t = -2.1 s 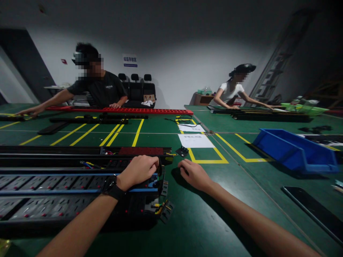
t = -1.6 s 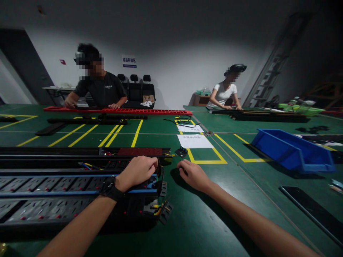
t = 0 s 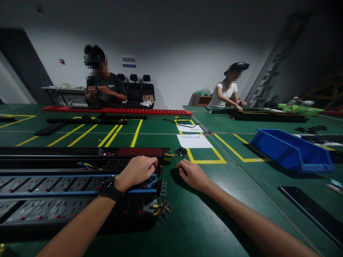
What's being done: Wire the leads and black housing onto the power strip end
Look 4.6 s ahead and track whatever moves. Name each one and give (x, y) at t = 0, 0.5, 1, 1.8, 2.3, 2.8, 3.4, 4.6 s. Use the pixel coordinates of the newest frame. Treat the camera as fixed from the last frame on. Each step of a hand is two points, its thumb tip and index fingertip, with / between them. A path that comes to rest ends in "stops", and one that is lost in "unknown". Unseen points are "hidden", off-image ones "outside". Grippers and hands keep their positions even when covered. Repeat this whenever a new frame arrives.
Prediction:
right hand: (181, 169)/(178, 170) (181, 169)/(177, 170) (181, 169)/(178, 170) (181, 170)/(178, 172) (181, 170)/(178, 171) (181, 170)/(178, 171) (180, 163)/(177, 159) (184, 151)/(180, 148)

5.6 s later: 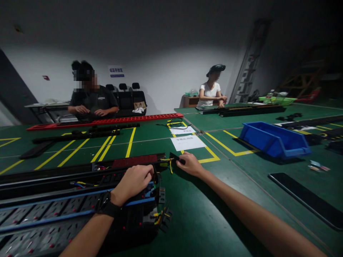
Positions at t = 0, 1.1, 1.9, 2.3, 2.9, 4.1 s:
right hand: (177, 161)/(181, 166) (172, 161)/(170, 161) (171, 162)/(172, 164) stops

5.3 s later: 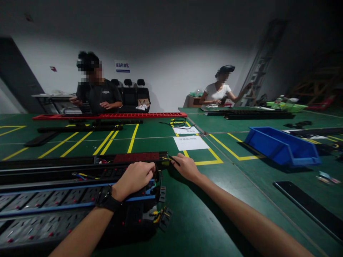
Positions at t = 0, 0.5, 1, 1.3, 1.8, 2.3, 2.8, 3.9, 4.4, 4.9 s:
left hand: (150, 171)/(152, 175) (150, 171)/(153, 175) (150, 171)/(152, 175) (150, 171)/(152, 175) (150, 171)/(152, 175) (150, 171)/(152, 175) (150, 171)/(152, 175) (157, 174)/(155, 173) (173, 249)/(166, 235) outside
right hand: (173, 161)/(172, 161) (173, 161)/(172, 161) (173, 161)/(171, 161) (173, 161)/(171, 161) (173, 161)/(172, 162) (173, 162)/(173, 163) (173, 161)/(171, 156) (182, 150)/(179, 154) (181, 152)/(179, 156) (180, 151)/(180, 157)

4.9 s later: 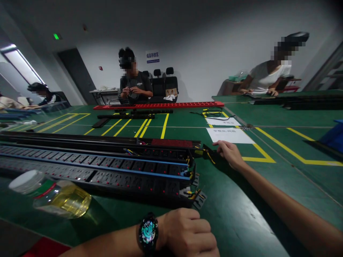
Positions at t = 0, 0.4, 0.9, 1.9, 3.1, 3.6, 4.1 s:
dark gray socket module: (200, 200) (200, 200) (200, 200) (235, 173) hidden hidden hidden
dark gray socket module: (196, 180) (196, 180) (196, 180) (196, 180) (220, 167) (247, 159) (245, 164)
left hand: (215, 252)/(201, 249) (217, 252)/(197, 243) (194, 215)/(185, 220) (199, 223)/(189, 225) (198, 218)/(190, 225) (195, 214)/(190, 225) (196, 215)/(190, 225)
right hand: (216, 140)/(213, 146) (215, 141)/(213, 147) (218, 153)/(215, 157) (239, 168)/(247, 174) (227, 166)/(226, 161) (252, 158)/(250, 152) (249, 172)/(248, 162)

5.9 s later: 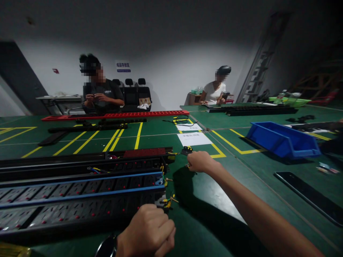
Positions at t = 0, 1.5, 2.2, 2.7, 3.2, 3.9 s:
short yellow-green lead wire: (188, 166) (195, 169) (195, 169) hidden hidden hidden

